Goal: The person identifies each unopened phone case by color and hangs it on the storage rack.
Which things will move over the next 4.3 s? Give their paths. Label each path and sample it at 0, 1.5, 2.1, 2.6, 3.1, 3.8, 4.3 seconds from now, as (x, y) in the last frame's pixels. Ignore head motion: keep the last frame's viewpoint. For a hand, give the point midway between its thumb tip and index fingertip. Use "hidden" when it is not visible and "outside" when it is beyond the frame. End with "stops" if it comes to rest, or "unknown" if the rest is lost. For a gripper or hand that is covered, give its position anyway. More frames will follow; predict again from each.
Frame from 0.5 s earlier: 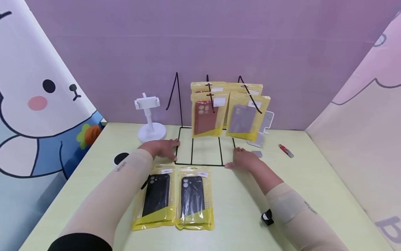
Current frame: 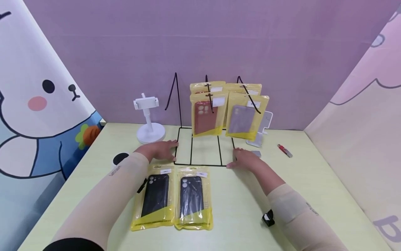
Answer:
black phone case in yellow pouch: (193, 197) (193, 197) (193, 197) (193, 194) (194, 181) (173, 143) (170, 131)
left hand: (176, 151) (185, 167) (185, 171) (188, 165) (188, 155) (162, 119) (158, 109)

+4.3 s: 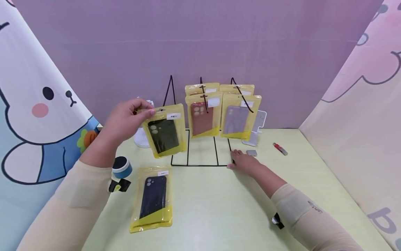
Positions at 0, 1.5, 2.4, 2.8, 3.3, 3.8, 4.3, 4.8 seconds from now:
black phone case in yellow pouch: (165, 132) (170, 114) (173, 106) stops
left hand: (153, 112) (158, 93) (160, 87) (160, 86) (150, 82) (150, 113) (161, 152) (157, 172)

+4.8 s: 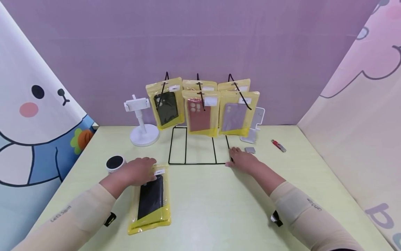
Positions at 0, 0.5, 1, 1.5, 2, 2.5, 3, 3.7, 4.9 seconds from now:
black phone case in yellow pouch: (151, 197) (151, 197) (153, 197) (158, 192) (163, 182) (161, 150) (161, 132) (163, 124) (165, 115)
left hand: (154, 171) (144, 171) (146, 167) (149, 162) (151, 157) (150, 134) (148, 110) (148, 102) (149, 95)

